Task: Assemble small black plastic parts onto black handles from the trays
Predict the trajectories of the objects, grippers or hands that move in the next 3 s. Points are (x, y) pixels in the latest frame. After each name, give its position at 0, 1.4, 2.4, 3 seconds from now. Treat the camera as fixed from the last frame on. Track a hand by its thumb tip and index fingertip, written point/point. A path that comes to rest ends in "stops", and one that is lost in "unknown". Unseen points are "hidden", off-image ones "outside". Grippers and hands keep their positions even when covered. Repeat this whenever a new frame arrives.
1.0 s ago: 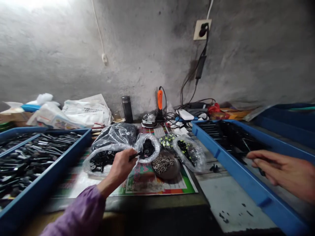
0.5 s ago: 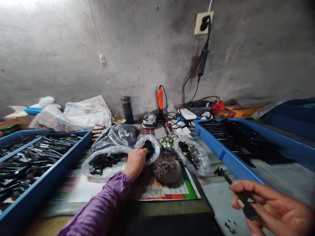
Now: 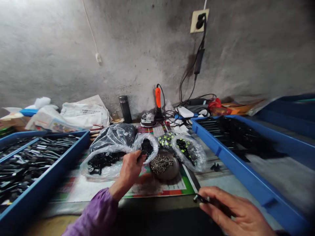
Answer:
small black plastic part: (139, 157) outside outside outside
left hand: (144, 157)/(144, 162) outside outside outside

